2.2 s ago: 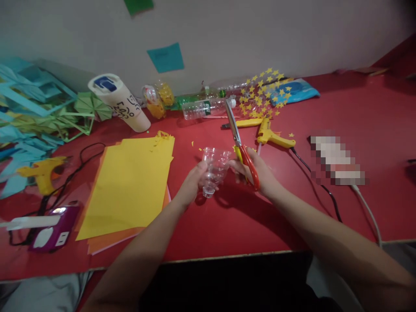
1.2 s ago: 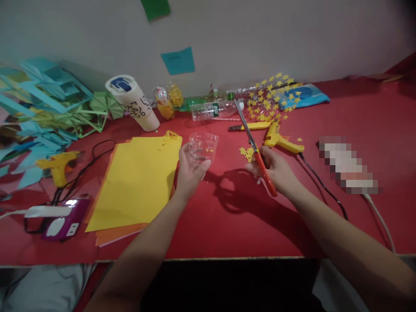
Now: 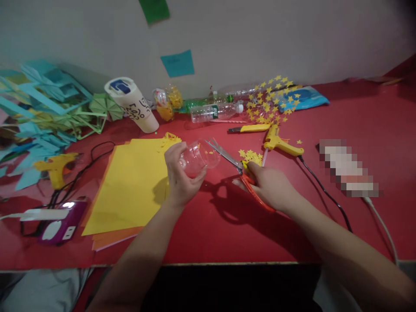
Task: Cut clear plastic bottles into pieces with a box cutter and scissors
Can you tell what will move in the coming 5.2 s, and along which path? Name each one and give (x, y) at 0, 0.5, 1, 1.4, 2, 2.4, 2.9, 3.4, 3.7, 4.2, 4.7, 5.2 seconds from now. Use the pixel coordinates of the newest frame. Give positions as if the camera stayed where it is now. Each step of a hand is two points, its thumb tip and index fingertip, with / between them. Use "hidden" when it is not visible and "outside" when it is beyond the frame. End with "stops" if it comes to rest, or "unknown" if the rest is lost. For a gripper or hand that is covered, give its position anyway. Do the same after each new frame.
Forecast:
clear plastic bottle top section: (198, 159) (199, 157) (196, 153) (195, 155) (193, 155) (195, 157) (194, 158) (196, 161) (195, 158) (195, 161) (193, 165) (192, 168)
left hand: (205, 166)/(186, 145) (206, 166)/(190, 145) (205, 166)/(188, 139) (207, 169)/(188, 138) (204, 170)/(191, 139) (205, 174)/(196, 142) (201, 174)/(198, 146) (200, 177)/(201, 149) (200, 171)/(193, 145) (207, 174)/(196, 152) (196, 172)/(191, 152) (192, 178)/(196, 157)
right hand: (230, 178)/(249, 180) (231, 176)/(250, 182) (233, 175)/(252, 181) (231, 179)/(251, 183) (232, 176)/(254, 180) (232, 175)/(254, 180) (233, 176)/(256, 178) (232, 176)/(254, 180) (229, 177)/(253, 183) (231, 179)/(253, 182) (235, 174)/(257, 178) (235, 177)/(255, 179)

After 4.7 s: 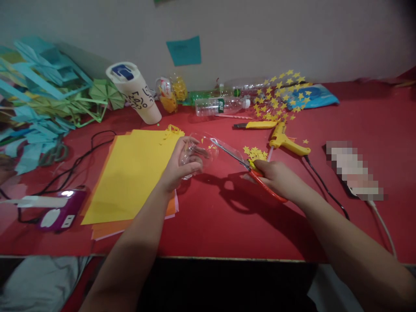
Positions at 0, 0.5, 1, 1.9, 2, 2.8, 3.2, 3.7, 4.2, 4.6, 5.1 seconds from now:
clear plastic bottle top section: (197, 159) (196, 162) (196, 161) (198, 160) (197, 160) (195, 167) (194, 158) (196, 161) (193, 162) (196, 168) (193, 171)
left hand: (200, 165)/(196, 145) (196, 172)/(201, 151) (195, 168)/(200, 146) (195, 158)/(203, 145) (193, 158)/(203, 145) (186, 159)/(209, 157) (184, 136)/(197, 148) (183, 138)/(206, 152) (178, 134)/(201, 158) (188, 139)/(215, 162) (185, 139)/(209, 168)
right hand: (240, 171)/(262, 175) (239, 173)/(260, 176) (247, 173)/(260, 175) (242, 171)/(253, 177) (244, 172)/(253, 177) (246, 173)/(256, 175) (242, 172)/(257, 177) (236, 174)/(252, 179) stops

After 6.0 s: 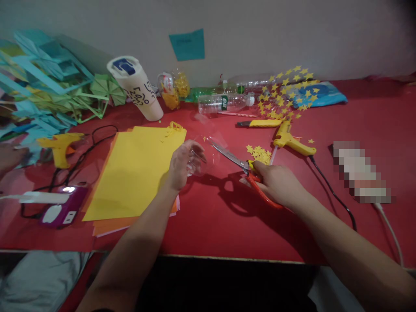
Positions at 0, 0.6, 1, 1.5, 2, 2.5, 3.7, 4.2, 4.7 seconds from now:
clear plastic bottle top section: (198, 157) (193, 156) (196, 162) (195, 161) (198, 166) (202, 164) (200, 164) (203, 160) (207, 157)
left hand: (185, 141)/(201, 153) (179, 132)/(198, 152) (187, 135)/(204, 156) (182, 133)/(202, 155) (189, 138)/(210, 166) (198, 143)/(205, 146) (190, 147)/(187, 150) (213, 171)/(194, 139) (218, 167)/(201, 140)
right hand: (237, 174)/(253, 178) (237, 173)/(252, 179) (237, 173)/(251, 177) (237, 172)/(250, 179) (238, 174)/(252, 176) (240, 175)/(253, 178) (243, 179)/(253, 176) (243, 178)/(253, 179) (244, 170)/(256, 170)

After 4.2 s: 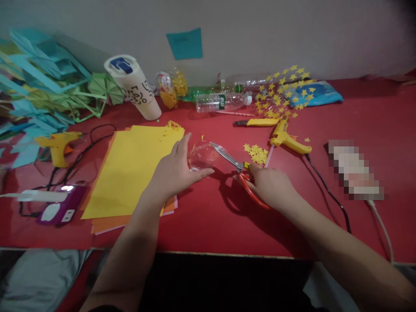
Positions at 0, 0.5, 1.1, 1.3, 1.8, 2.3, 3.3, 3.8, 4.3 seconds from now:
scissors with red and yellow handles: (241, 168) (248, 163) (250, 163) (251, 163) (252, 161) (251, 164) stops
clear plastic bottle top section: (201, 159) (204, 155) (202, 154) (200, 154) (198, 154) (196, 153) (196, 160) (197, 165) (195, 167)
left hand: (210, 169)/(192, 137) (215, 165)/(198, 139) (215, 171)/(199, 137) (215, 172)/(200, 138) (209, 176)/(199, 142) (206, 173)/(197, 140) (202, 180)/(203, 146) (200, 188)/(208, 154) (185, 187)/(206, 155)
right hand: (240, 177)/(250, 177) (241, 168)/(253, 168) (244, 168)/(254, 170) (245, 167)/(255, 170) (245, 166)/(258, 169) (242, 167)/(255, 172) (242, 170)/(254, 172) (241, 170)/(253, 172) (247, 173)/(256, 173)

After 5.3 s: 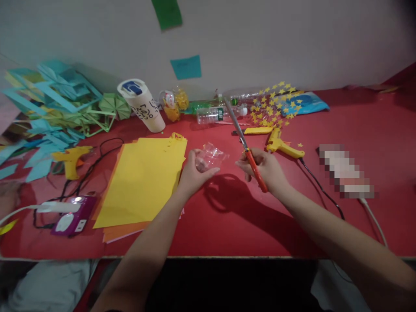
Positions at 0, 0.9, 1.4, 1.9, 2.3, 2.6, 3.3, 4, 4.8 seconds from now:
scissors with red and yellow handles: (246, 148) (236, 127) (221, 131) (221, 131) (232, 137) (243, 144) (238, 167) stops
clear plastic bottle top section: (209, 159) (191, 153) (194, 154) (195, 151) (207, 155) (209, 158) (198, 156) stops
thin clear plastic ring strip: hidden (227, 134) (216, 138) (214, 130) stops
left hand: (218, 168)/(203, 155) (183, 145)/(194, 153) (185, 145)/(200, 154) (200, 161)/(188, 142) (213, 170)/(198, 142) (217, 171)/(201, 148) (211, 165)/(190, 142) (212, 165)/(188, 142) (212, 169)/(192, 141)
right hand: (231, 160)/(243, 163) (230, 140)/(234, 139) (217, 144)/(220, 141) (209, 146)/(216, 148) (219, 154)/(224, 155) (230, 153)/(238, 160) (229, 174)/(241, 174) (232, 170)/(244, 177) (234, 171)/(246, 176)

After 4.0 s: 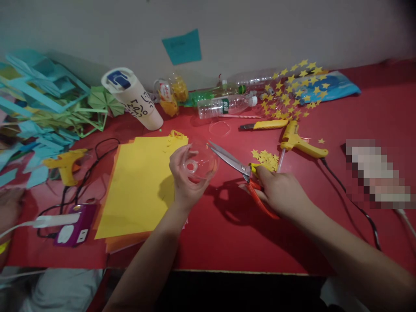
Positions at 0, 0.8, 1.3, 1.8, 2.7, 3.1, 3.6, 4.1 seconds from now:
scissors with red and yellow handles: (249, 172) (251, 172) (251, 170) (253, 169) (255, 165) (254, 168) (250, 170) (249, 171)
left hand: (218, 173)/(187, 148) (217, 178)/(192, 147) (218, 181)/(198, 150) (216, 183)/(199, 150) (193, 171)/(199, 146) (191, 172)/(201, 150) (188, 170)/(202, 155) (186, 171)/(203, 156)
right hand: (241, 178)/(254, 182) (243, 178)/(257, 180) (244, 175)/(259, 177) (248, 177)/(261, 177) (242, 172)/(264, 177) (243, 172)/(260, 177) (242, 176)/(259, 180) (245, 176)/(258, 181)

